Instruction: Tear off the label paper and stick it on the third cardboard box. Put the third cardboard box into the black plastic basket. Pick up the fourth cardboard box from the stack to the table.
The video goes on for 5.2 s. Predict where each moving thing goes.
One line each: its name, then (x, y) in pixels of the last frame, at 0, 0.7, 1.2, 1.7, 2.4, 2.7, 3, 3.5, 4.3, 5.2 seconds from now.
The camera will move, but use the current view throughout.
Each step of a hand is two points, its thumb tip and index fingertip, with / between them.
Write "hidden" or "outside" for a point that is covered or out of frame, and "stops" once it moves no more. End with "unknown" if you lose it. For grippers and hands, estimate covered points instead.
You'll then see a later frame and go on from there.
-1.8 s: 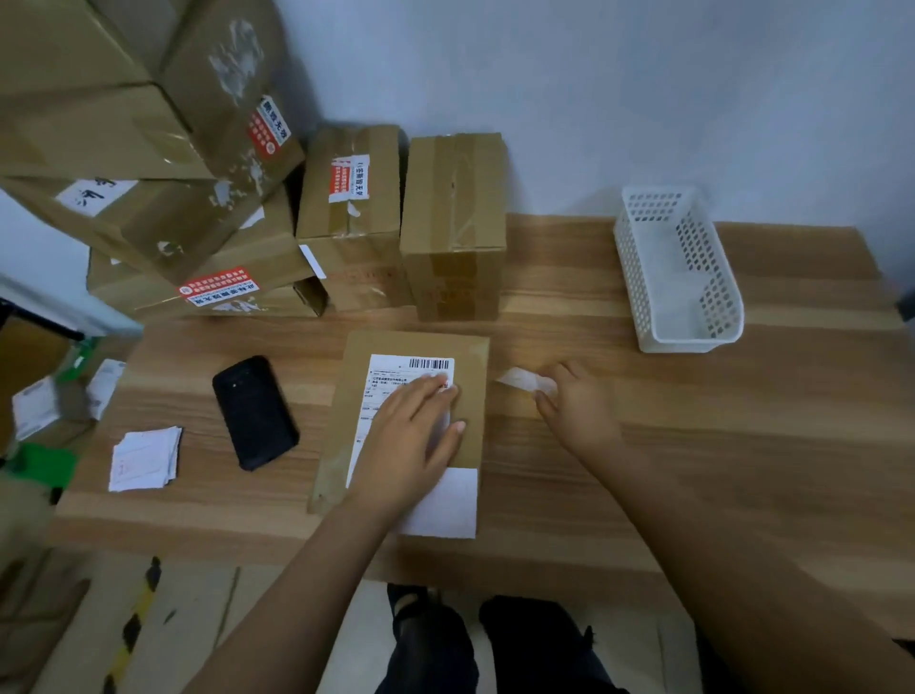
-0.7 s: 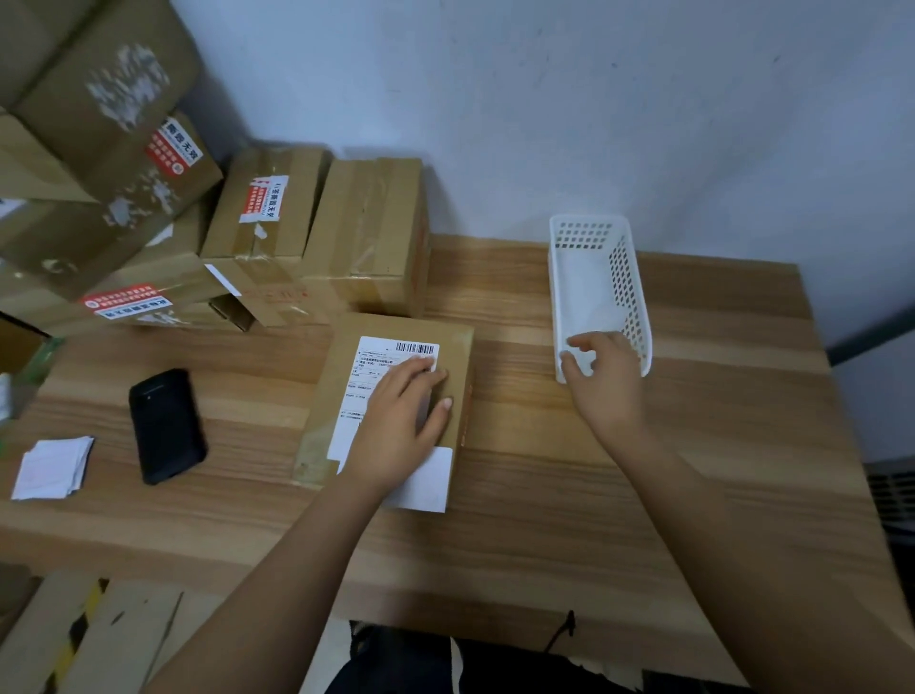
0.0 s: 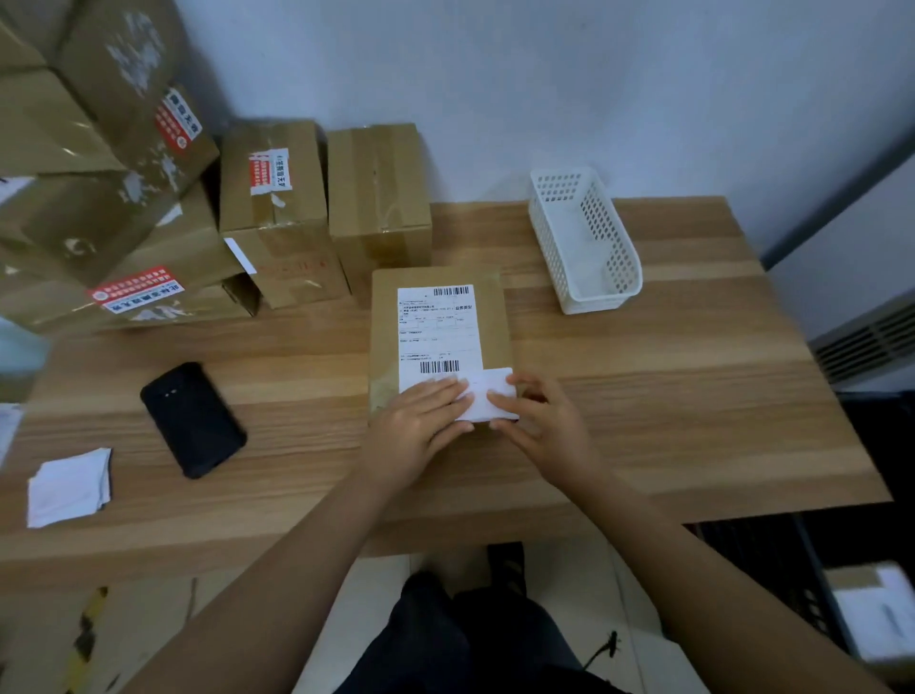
small cardboard box with shipping label and handwritten sticker: (439, 343) (438, 351) (799, 452) outside outside outside outside outside hidden hidden
left hand: (471, 422)/(470, 395) (446, 427)/(363, 352) (737, 556)/(667, 403) outside outside (905, 650)/(908, 575) (910, 645)/outside outside outside outside
right hand: (494, 424)/(492, 398) (478, 424)/(493, 378) (776, 574)/(844, 523) outside outside outside outside outside outside outside

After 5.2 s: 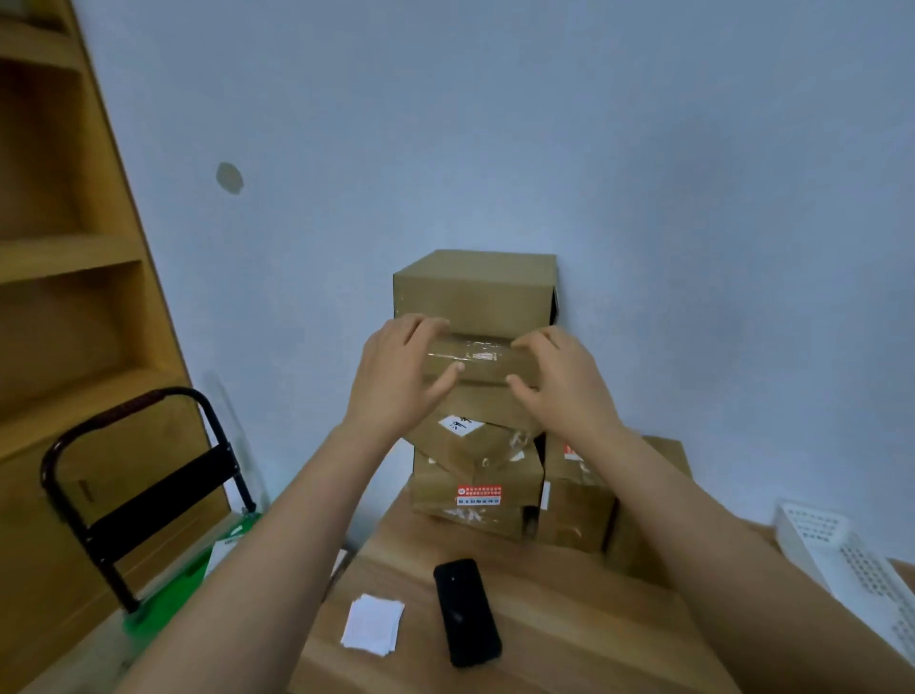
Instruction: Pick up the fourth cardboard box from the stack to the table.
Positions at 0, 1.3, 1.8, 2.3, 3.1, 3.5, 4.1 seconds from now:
square flat cardboard box with shipping label: (476, 291) (618, 329) (702, 635) outside (655, 644) (551, 617) (567, 633)
left hand: (455, 365)/(441, 330) (572, 406)/(501, 333) outside/(580, 656) outside outside/(674, 672) outside/(519, 623) outside/(479, 630)
right hand: (512, 374)/(515, 346) (650, 430)/(759, 384) outside outside outside outside/(621, 676) outside

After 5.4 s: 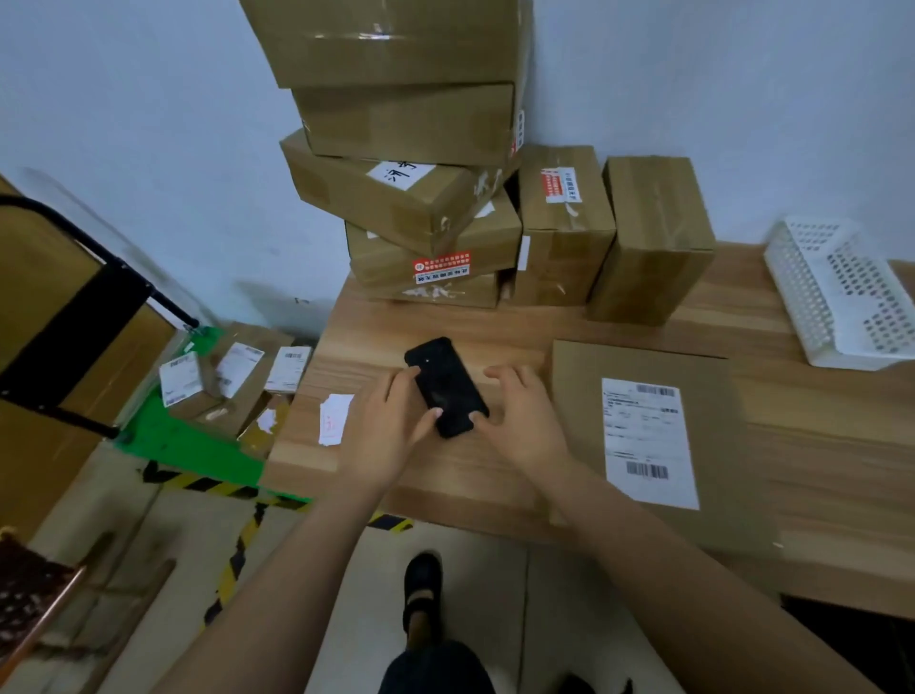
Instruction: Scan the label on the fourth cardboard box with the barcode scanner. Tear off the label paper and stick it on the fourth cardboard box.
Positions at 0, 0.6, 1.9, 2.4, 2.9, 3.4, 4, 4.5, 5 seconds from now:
black handheld barcode scanner: (446, 386) (438, 374) (783, 351) (778, 334) (763, 332) (544, 346) (429, 384) (442, 396) (442, 396)
left hand: (438, 409)/(416, 377) (390, 395)/(377, 365) (661, 431)/(649, 396) (660, 443)/(651, 410) (643, 433)/(632, 397) (481, 408)/(462, 373) (344, 424)/(334, 393) (343, 435)/(332, 405) (344, 433)/(332, 398)
right hand: (475, 411)/(485, 372) (419, 392)/(458, 368) (792, 360)/(753, 328) (772, 349)/(751, 332) (768, 336)/(731, 305) (543, 389)/(567, 332) (412, 407)/(451, 372) (358, 413)/(361, 393) (365, 406)/(362, 403)

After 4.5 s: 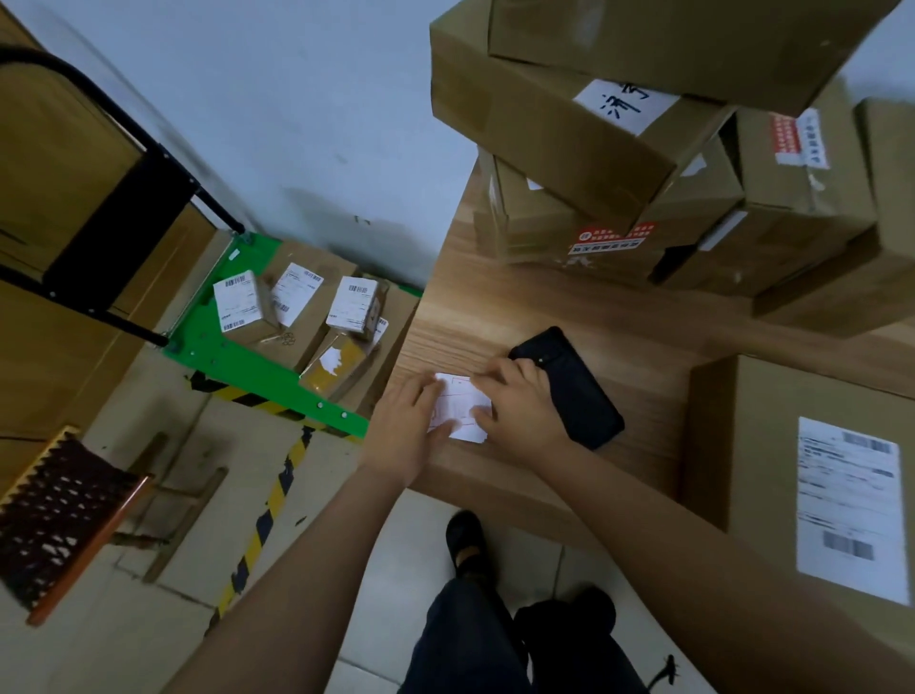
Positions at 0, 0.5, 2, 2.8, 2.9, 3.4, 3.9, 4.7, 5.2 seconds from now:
white square sticker label: (459, 405) (461, 406) (653, 346) outside outside outside outside outside outside
curled glossy white backing paper: hidden hidden hidden hidden hidden hidden hidden (895, 390) (860, 388)
left hand: (452, 424)/(439, 385) (454, 423)/(440, 378) (635, 329)/(619, 347) outside outside outside outside (870, 362)/(856, 362) (833, 365)/(830, 362)
right hand: (474, 404)/(473, 376) (483, 397)/(481, 394) (699, 332)/(698, 340) outside outside outside outside outside outside

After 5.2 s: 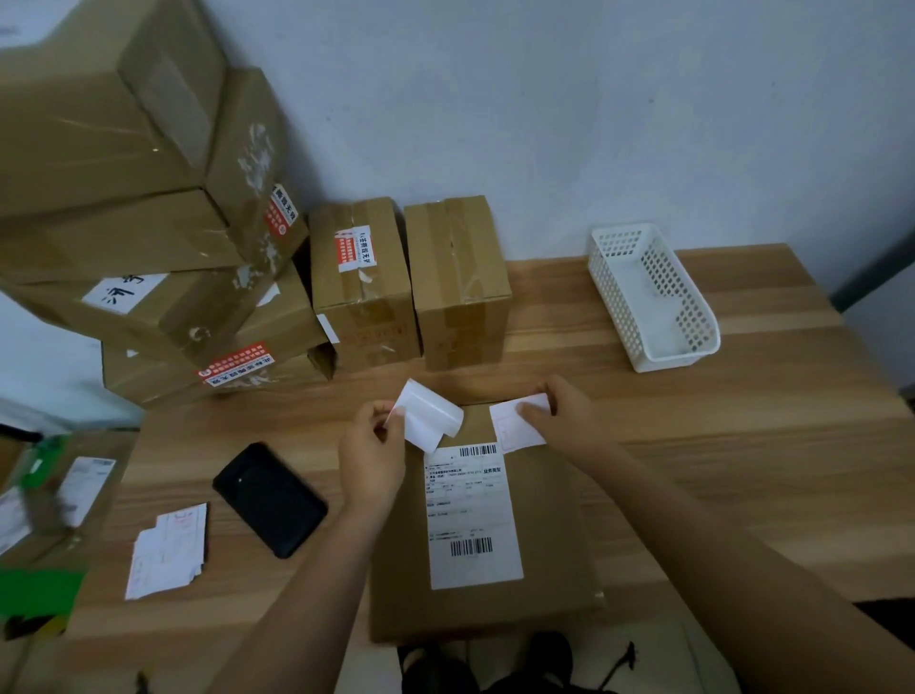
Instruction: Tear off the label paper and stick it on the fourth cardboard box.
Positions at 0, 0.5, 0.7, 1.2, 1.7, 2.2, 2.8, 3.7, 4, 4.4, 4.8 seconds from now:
square flat cardboard box with shipping label: (480, 519) (480, 519) (480, 519) (480, 519) (480, 519) (480, 519) (480, 519) (480, 519) (472, 512) (483, 505) (785, 547)
white square sticker label: (520, 422) (520, 427) (520, 427) (515, 428) (520, 430) (520, 430) (520, 430) (520, 430) (521, 427) (535, 427) outside
curled glossy white backing paper: (427, 415) (435, 410) (441, 411) (449, 426) (443, 440) (358, 476) (137, 549) (173, 556) (173, 556) (173, 556) hidden
left hand: (398, 406)/(397, 405) (405, 403)/(405, 403) (413, 403)/(413, 402) (421, 417)/(421, 416) (413, 433)/(415, 433) (322, 479)/(326, 471) (103, 580)/(118, 562) (330, 546)/(331, 517) (434, 641)/(375, 555) (454, 660)/(406, 544) outside/(637, 520)
right hand: (522, 403)/(530, 403) (516, 417)/(539, 394) (540, 414)/(551, 401) (512, 458)/(498, 417) (514, 472)/(505, 466) (381, 456)/(371, 448) (172, 528)/(176, 535) (426, 519)/(415, 504) (513, 598)/(551, 515) (526, 643)/(583, 554) outside

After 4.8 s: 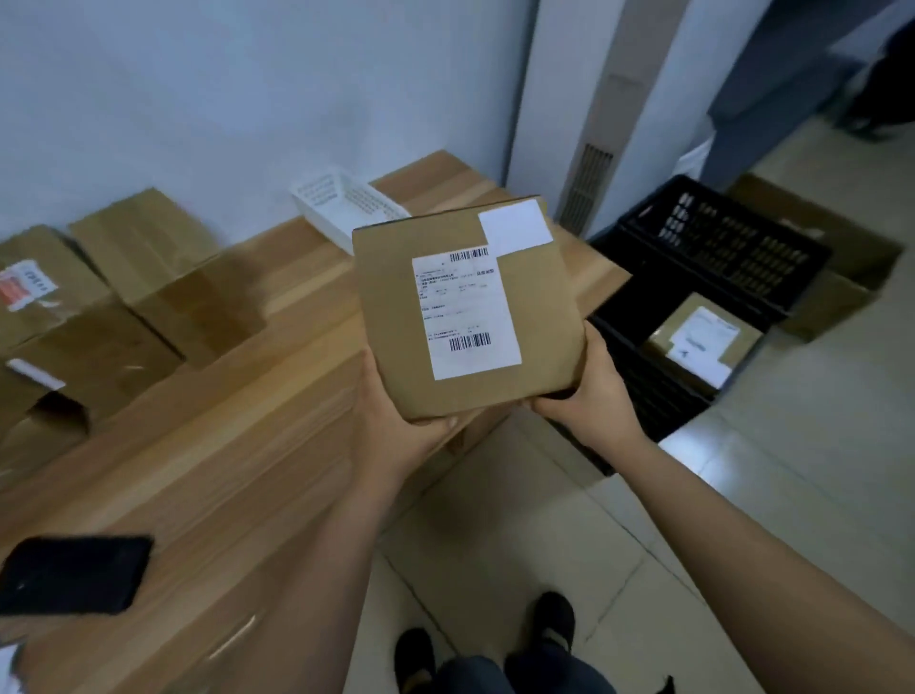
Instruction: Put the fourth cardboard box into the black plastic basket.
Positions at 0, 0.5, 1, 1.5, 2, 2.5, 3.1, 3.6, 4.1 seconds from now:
square flat cardboard box with shipping label: (469, 309) (809, 240) (786, 183) (704, 211) (645, 258) (618, 288) (597, 317) (594, 324) (660, 265)
white square sticker label: (515, 227) (878, 165) (817, 126) (701, 169) (634, 221) (612, 253) (594, 284) (590, 292) (654, 242)
left hand: (460, 414)/(368, 342) (779, 338)/(710, 251) (806, 248)/(729, 192) (741, 244)/(681, 219) (676, 283)/(628, 276) (644, 315)/(602, 297) (610, 347)/(582, 325) (608, 355)/(581, 336) (675, 275)/(652, 265)
right hand: (523, 399)/(574, 316) (861, 334)/outside (835, 244)/(869, 191) (753, 235)/(748, 205) (687, 269)/(682, 242) (656, 300)/(651, 270) (634, 329)/(621, 298) (632, 331)/(615, 313) (679, 269)/(656, 259)

